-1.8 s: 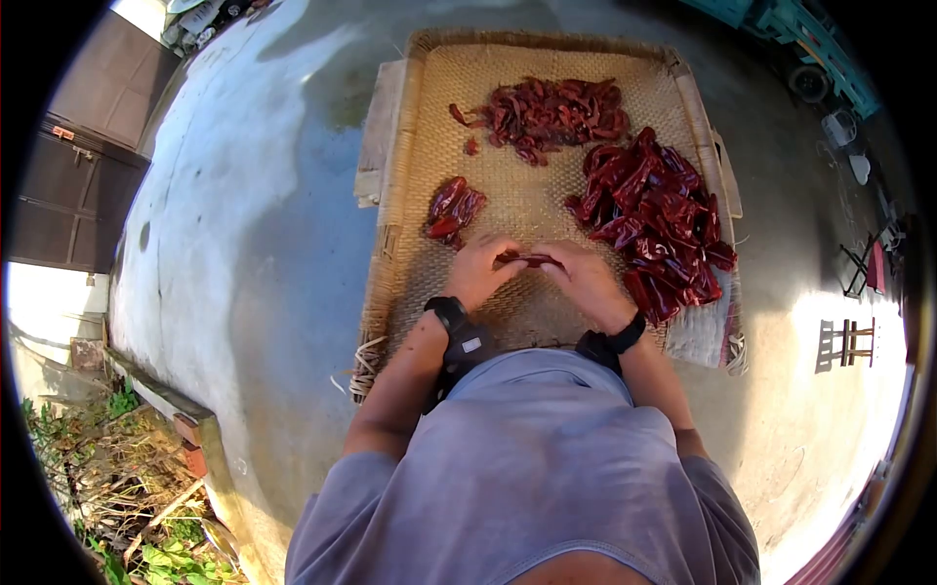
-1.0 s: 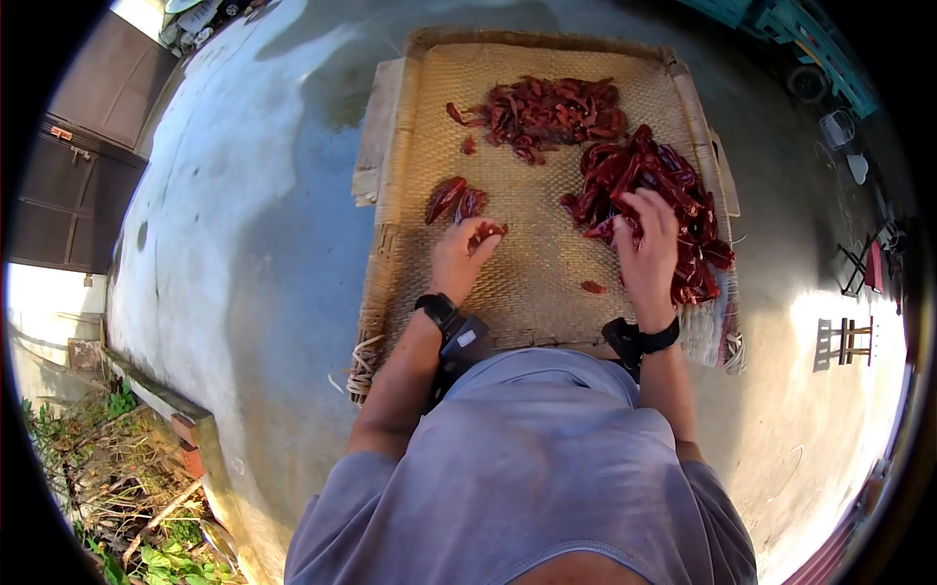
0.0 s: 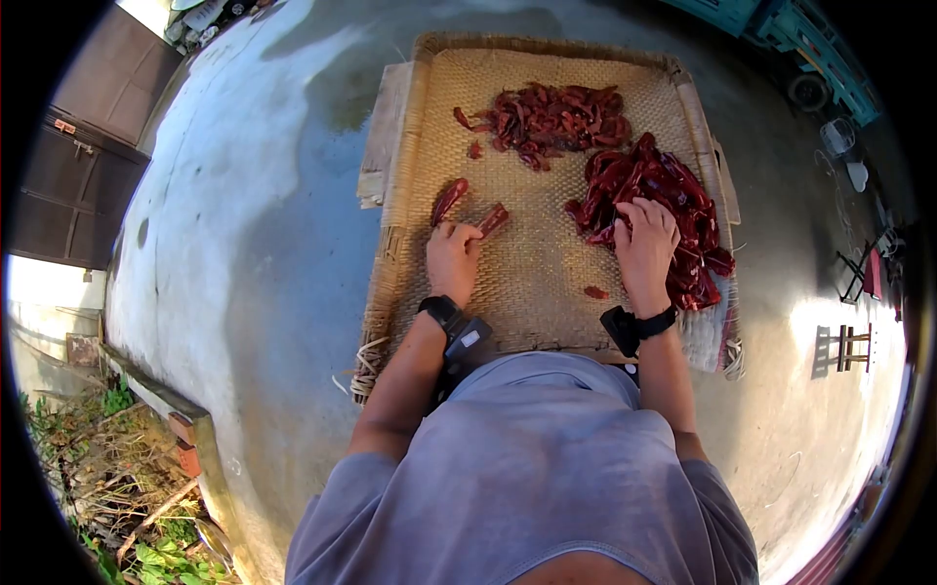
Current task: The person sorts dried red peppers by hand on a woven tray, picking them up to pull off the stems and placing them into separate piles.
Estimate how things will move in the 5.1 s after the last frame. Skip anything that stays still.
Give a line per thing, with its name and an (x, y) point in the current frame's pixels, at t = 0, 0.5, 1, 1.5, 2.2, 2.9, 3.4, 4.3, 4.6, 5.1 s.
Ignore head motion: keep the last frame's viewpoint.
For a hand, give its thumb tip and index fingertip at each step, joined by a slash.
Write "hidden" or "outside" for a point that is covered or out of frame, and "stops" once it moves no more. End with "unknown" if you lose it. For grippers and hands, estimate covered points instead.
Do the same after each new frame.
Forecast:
glossy dark red pepper: (492, 221) (531, 254) hidden hidden hidden hidden hidden hidden hidden hidden
tapered glossy red pepper: (449, 197) (449, 197) (449, 197) (534, 236) (542, 256) (462, 209) (473, 203) stops
short dark red pepper: hidden hidden hidden hidden hidden hidden (580, 216) (445, 215) stops
small dark red pepper: hidden hidden hidden hidden hidden hidden hidden hidden (567, 223) (517, 241)
left hand: (474, 240)/(475, 234) (505, 255)/(507, 238) (455, 239)/(451, 214) (496, 257)/(511, 249) (513, 266)/(509, 242) (459, 236)/(447, 208) (473, 238)/(468, 215) (458, 226)/(425, 206) (476, 235)/(467, 217) (514, 262)/(501, 223)
right hand: (620, 225)/(626, 202) (549, 260)/(544, 243) (649, 226)/(654, 204) (560, 248)/(557, 220) (550, 267)/(551, 245) (578, 239)/(577, 209) (600, 214)/(599, 206) (576, 224)/(574, 196) (571, 229)/(568, 215) (516, 249)/(510, 225)

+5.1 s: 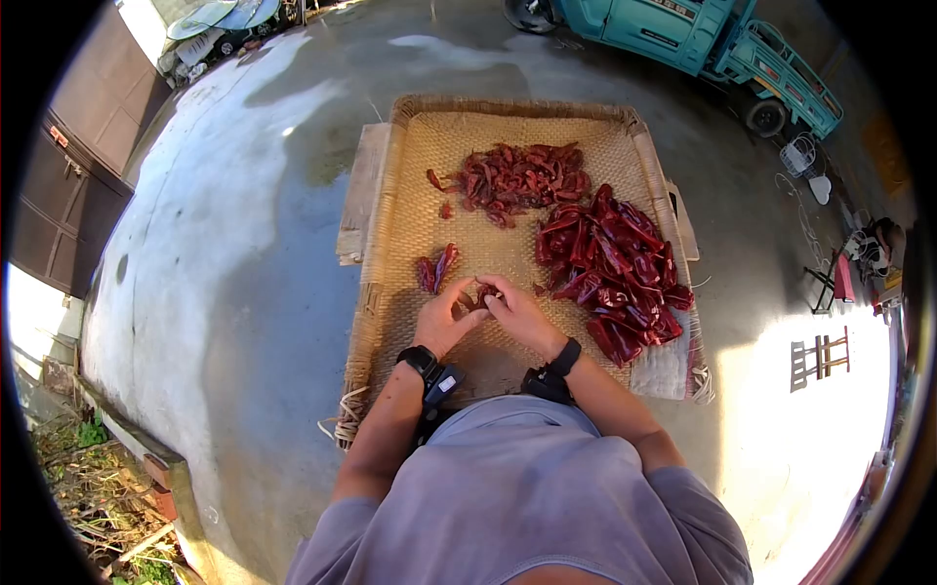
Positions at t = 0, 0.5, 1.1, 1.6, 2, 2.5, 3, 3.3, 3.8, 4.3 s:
small dark red pepper: (486, 294) (422, 266) hidden hidden hidden hidden hidden hidden hidden hidden
narrow dried red pepper: hidden hidden (482, 279) (433, 259) hidden hidden hidden hidden hidden hidden
broad flat red pepper: hidden hidden hidden hidden hidden (520, 269) (483, 296) (439, 265) (429, 267) (429, 267)
thin shriveled red pepper: hidden hidden hidden hidden hidden (503, 255) (484, 276) (488, 273) hidden hidden
left hand: (484, 313)/(471, 278) (431, 279)/(412, 260) (473, 306)/(470, 271) (443, 288)/(439, 273) (433, 290)/(436, 274) (468, 300)/(462, 279) (475, 301)/(468, 282) (434, 280)/(418, 269) (476, 305)/(469, 291) (474, 316)/(476, 307)
right hand: (485, 302)/(479, 280) (535, 274)/(536, 248) (494, 288)/(484, 270) (550, 237)/(548, 222) (559, 239)/(554, 231) (517, 273)/(510, 258) (499, 287)/(496, 277) (506, 289)/(505, 281) (562, 257)/(566, 228) (599, 247)/(610, 229)

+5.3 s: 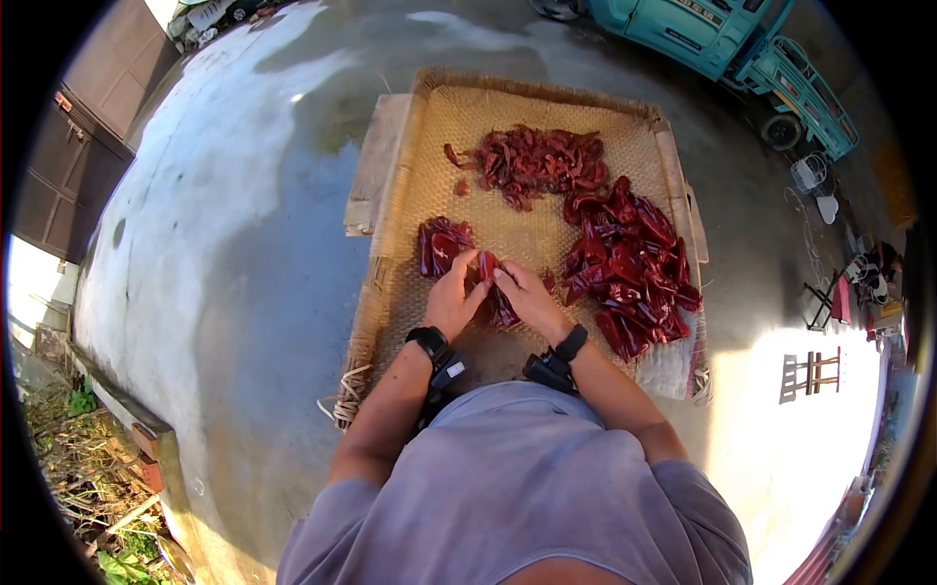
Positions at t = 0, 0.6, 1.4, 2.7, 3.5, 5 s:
dried red pepper: (486, 268) (453, 262) hidden hidden hidden hidden
long dark red pepper: (502, 304) (518, 296) (520, 296) (524, 286) (454, 255) hidden
left hand: (484, 283)/(474, 255) (461, 266)/(451, 250) (468, 278)/(461, 251) (491, 291)/(492, 269) (441, 268)/(437, 241) (466, 267)/(450, 251)
right hand: (494, 272)/(490, 275) (518, 266)/(512, 263) (515, 271)/(505, 260) (530, 299)/(529, 282) (542, 286)/(543, 271) (590, 187)/(587, 182)

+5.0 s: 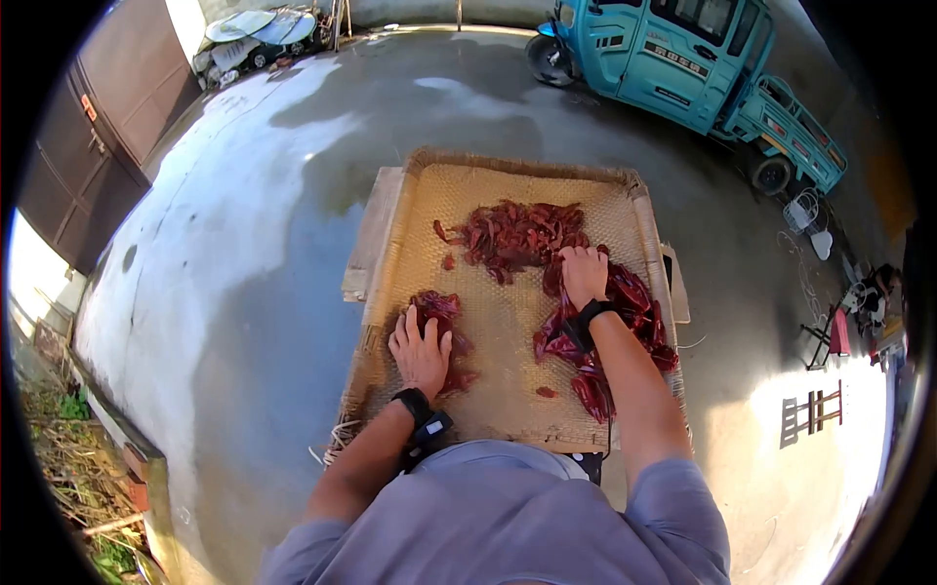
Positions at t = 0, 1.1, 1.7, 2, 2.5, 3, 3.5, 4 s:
pointed red pepper: hidden hidden hidden hidden (525, 293) (499, 347) stops
left hand: (447, 335)/(434, 320) (449, 336)/(441, 314) (451, 335)/(444, 313) (451, 335)/(444, 312) (452, 336)/(447, 314) (453, 336)/(446, 313) (458, 345)/(447, 311) (464, 356)/(461, 348)
right hand: (567, 259)/(564, 254) (550, 280)/(559, 270) (559, 310)/(565, 296) (556, 324)/(557, 307) (545, 307)/(535, 289) (550, 327)/(545, 322) (525, 331)/(529, 319) (524, 343)/(525, 323)

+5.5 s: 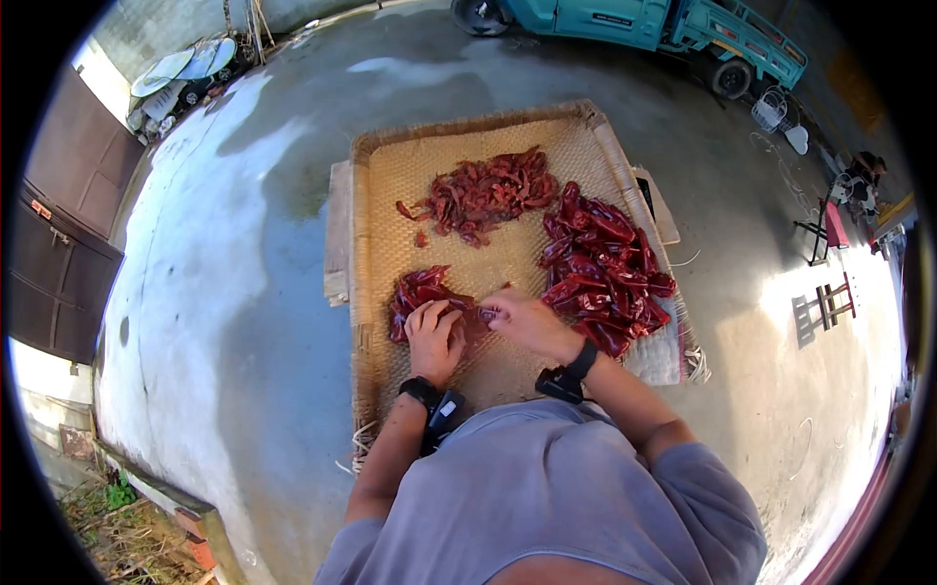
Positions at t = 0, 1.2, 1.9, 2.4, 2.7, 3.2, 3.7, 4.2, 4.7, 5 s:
dried red pepper: hidden hidden hidden hidden hidden hidden hidden (575, 291) (470, 320) hidden
left hand: (457, 331)/(458, 306) (460, 340)/(474, 318) (471, 335)/(471, 314) (466, 337)/(466, 319) (448, 330)/(454, 313) (461, 332)/(455, 300) (472, 335)/(466, 330) (470, 335)/(462, 319) (469, 337)/(462, 308) (464, 335)/(465, 315)
right hand: (495, 325)/(488, 305) (584, 242)/(584, 223) (599, 229)/(607, 220) (510, 307)/(510, 293) (614, 235)/(605, 219) (521, 294)/(526, 284) (587, 291)/(574, 278) (563, 297)/(568, 287) (476, 326)/(469, 312) (578, 303)/(570, 289)

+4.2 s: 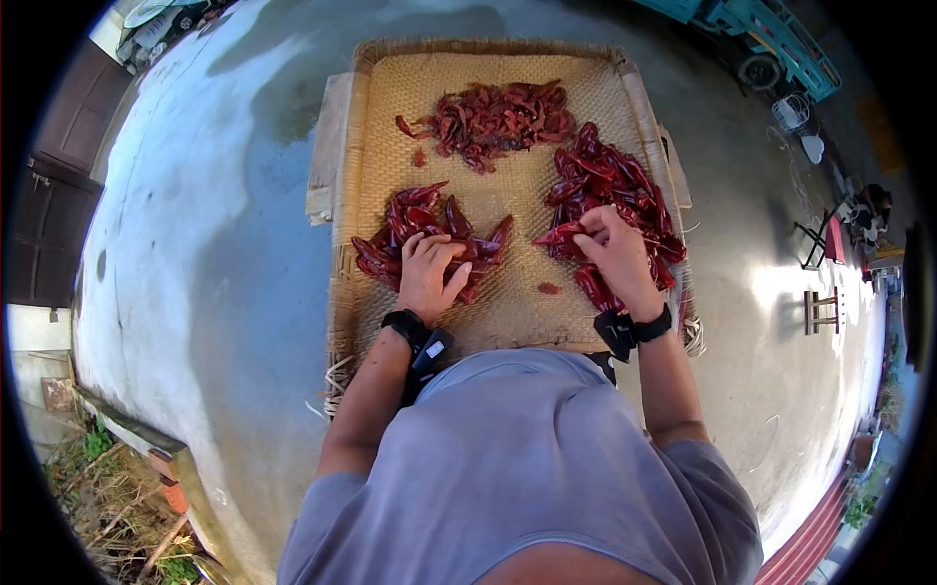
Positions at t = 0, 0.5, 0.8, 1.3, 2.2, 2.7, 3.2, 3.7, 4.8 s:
dried red pepper: (591, 234) (469, 251) hidden hidden hidden hidden hidden hidden hidden
long bright red pepper: (559, 234) (559, 234) (560, 233) (542, 250) (523, 245) (450, 257) hidden hidden hidden
large wide red pepper: (593, 287) (593, 287) (593, 287) (593, 287) (593, 287) (593, 287) (591, 283) (567, 287) hidden
left hand: (467, 267)/(460, 248) (466, 270)/(462, 236) (459, 266)/(464, 245) (430, 266)/(445, 236) (493, 274)/(501, 242) (423, 264)/(427, 250) (466, 277)/(471, 251) (478, 277)/(478, 237) (442, 282)/(450, 253)
right hand: (577, 239)/(584, 228) (475, 258)/(468, 242) (587, 249)/(581, 232) (550, 259)/(551, 244) (528, 248)/(526, 233) (570, 266)/(566, 250) (598, 300)/(602, 267) (572, 301)/(569, 265) (540, 263)/(532, 241)

